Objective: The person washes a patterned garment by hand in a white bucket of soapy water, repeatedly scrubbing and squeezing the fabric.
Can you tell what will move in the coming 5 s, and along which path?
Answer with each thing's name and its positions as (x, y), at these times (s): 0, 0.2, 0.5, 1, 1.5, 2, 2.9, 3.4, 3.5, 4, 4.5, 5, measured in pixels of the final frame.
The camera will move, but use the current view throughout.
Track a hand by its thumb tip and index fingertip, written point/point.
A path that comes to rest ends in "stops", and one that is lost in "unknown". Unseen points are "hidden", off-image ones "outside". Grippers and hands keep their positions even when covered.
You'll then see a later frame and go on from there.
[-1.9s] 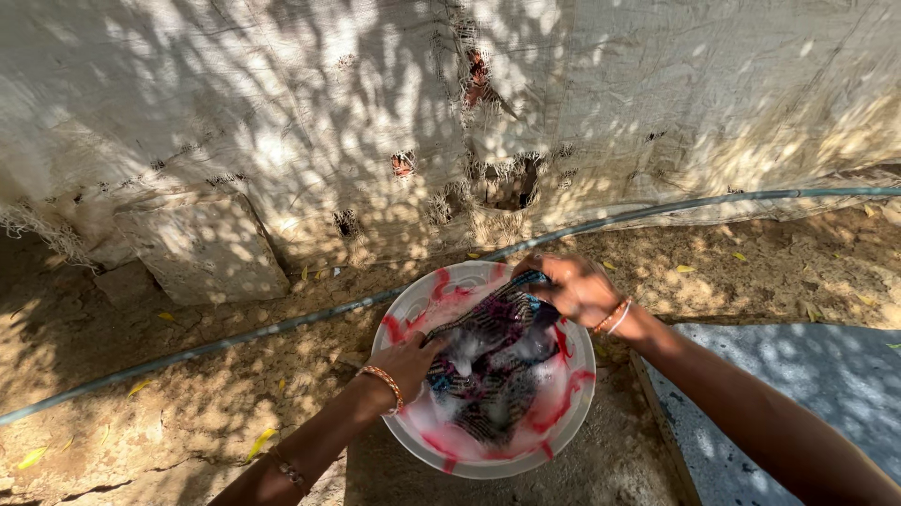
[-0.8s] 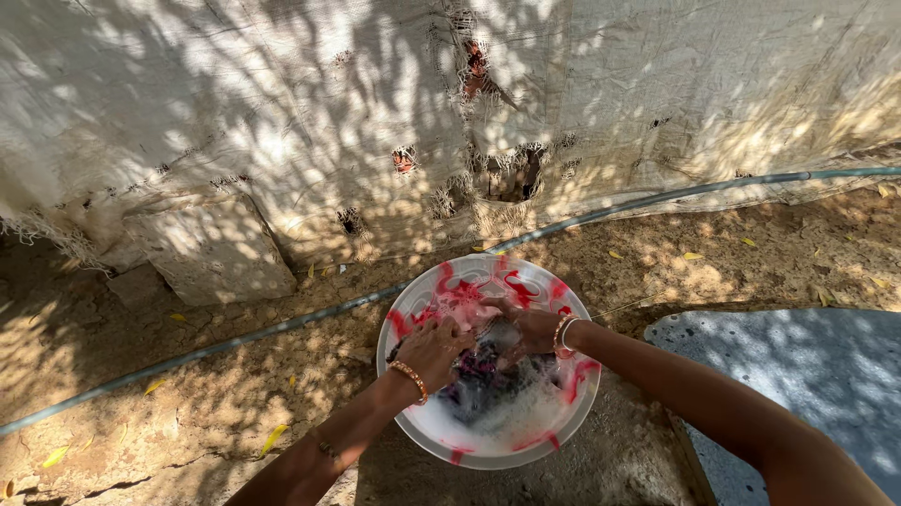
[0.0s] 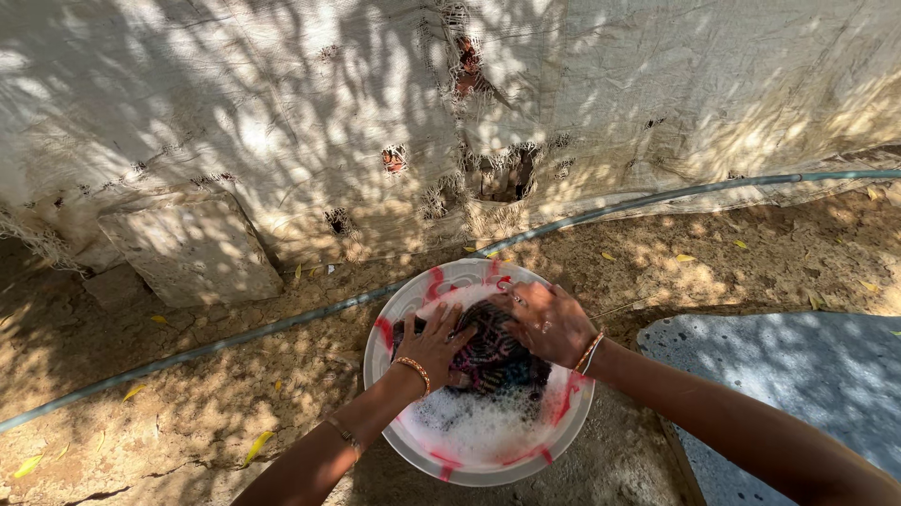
dark patterned garment: (486, 354) (487, 355) (474, 361) (489, 343) (512, 308) (509, 307) (468, 385) (466, 383) (480, 392) (494, 363) (477, 358) (467, 333)
left hand: (463, 381)/(474, 325) (458, 377)/(477, 330) (437, 361)/(447, 349) (444, 376)/(443, 316) (387, 259)/(379, 229) (362, 285)/(372, 259) (438, 422)/(442, 371) (421, 391)/(434, 372) (433, 404)/(450, 372) (435, 368)/(449, 326) (462, 417)/(465, 378) (414, 341)/(393, 287)
right hand: (511, 328)/(495, 297) (498, 371)/(478, 318) (524, 355)/(522, 344) (505, 345)/(508, 306) (582, 232)/(607, 217) (580, 253)/(605, 244) (510, 423)/(461, 363) (495, 411)/(474, 367) (504, 417)/(488, 374) (500, 383)/(491, 326) (522, 403)/(493, 358) (511, 320)/(487, 268)

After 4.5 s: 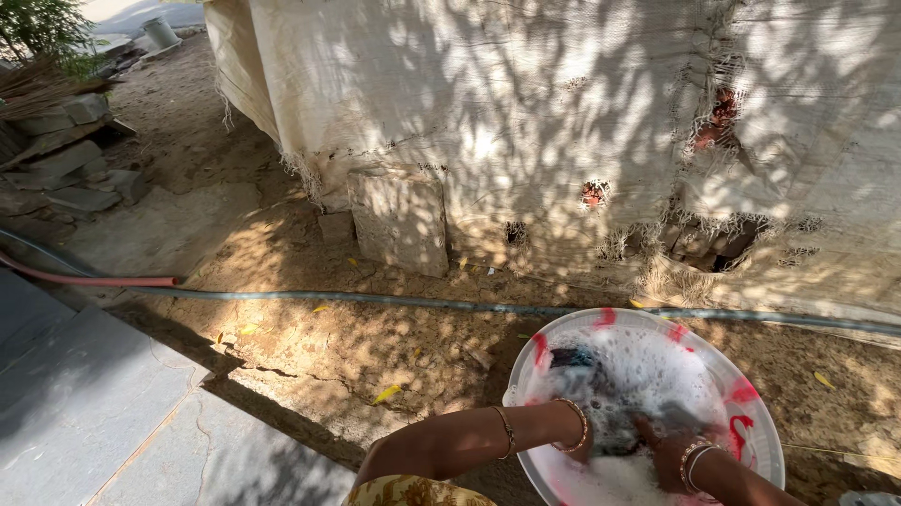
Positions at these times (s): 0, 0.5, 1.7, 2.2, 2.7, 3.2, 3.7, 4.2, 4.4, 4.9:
dark patterned garment: (614, 415) (629, 383) (602, 429) (634, 419) (683, 386) (619, 437) (620, 436) (648, 433) (644, 423) (663, 421)
left hand: (581, 467)/(593, 430) (569, 369)/(565, 310) (570, 460)/(586, 417) (580, 402)/(595, 371) (607, 376)/(628, 341) (565, 461)/(609, 396) (563, 406)/(573, 402) (642, 401)/(615, 303) (572, 394)/(589, 366) (530, 448)/(524, 390)
right hand: (654, 485)/(632, 422) (686, 389)/(674, 326) (640, 484)/(609, 411) (694, 464)/(657, 374) (762, 367)/(739, 333) (658, 505)/(632, 411) (636, 475)/(638, 425) (642, 398)/(654, 382) (653, 380)/(665, 345) (651, 347)/(670, 312)

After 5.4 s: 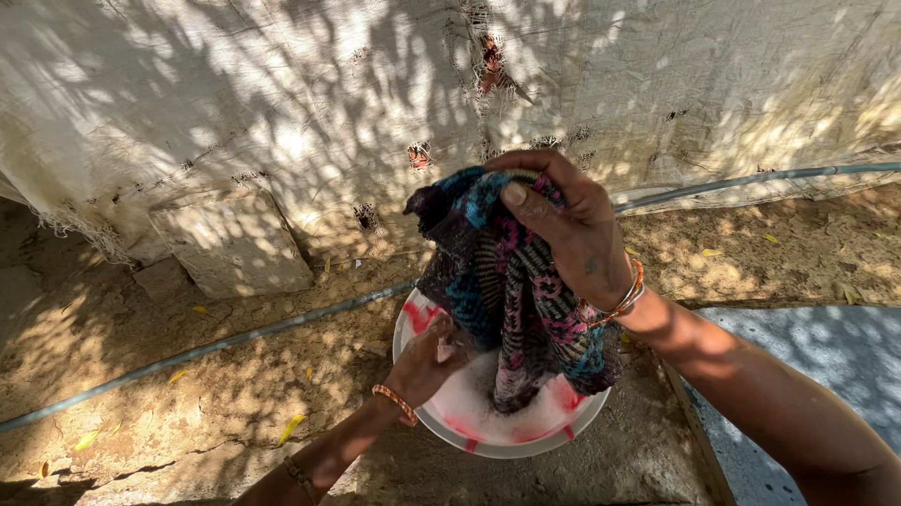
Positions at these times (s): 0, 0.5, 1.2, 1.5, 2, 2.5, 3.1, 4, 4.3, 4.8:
dark patterned garment: (514, 288) (492, 341) (487, 354) (490, 356) (492, 364) (503, 365) (513, 359) (513, 361) (499, 354) (481, 350)
left hand: (463, 352)/(455, 332) (393, 293)/(397, 309) (482, 402)/(466, 339) (472, 392)/(463, 370) (466, 343)/(470, 343) (411, 247)/(422, 245) (448, 468)/(435, 443) outside outside (583, 465)/(573, 445)
right hand: (506, 195)/(493, 174) (553, 293)/(546, 275) (503, 397)/(480, 330) (521, 389)/(500, 354) (510, 357)/(509, 342) (521, 360)/(511, 333) (479, 356)/(470, 331) (480, 359)/(463, 343) (485, 329)/(475, 306) (507, 375)/(479, 335)

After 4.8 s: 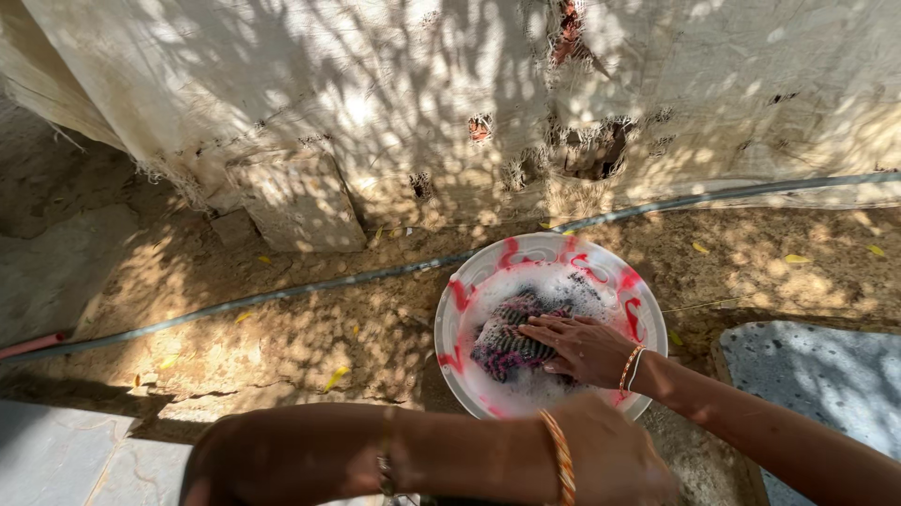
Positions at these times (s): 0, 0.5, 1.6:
dark patterned garment: (524, 339) (541, 319) (537, 317)
left hand: (628, 486)/(619, 462) (502, 393)/(513, 348) (513, 282)/(493, 250)
right hand: (550, 368)/(523, 323) (560, 394)/(533, 320) (579, 299)/(557, 255)

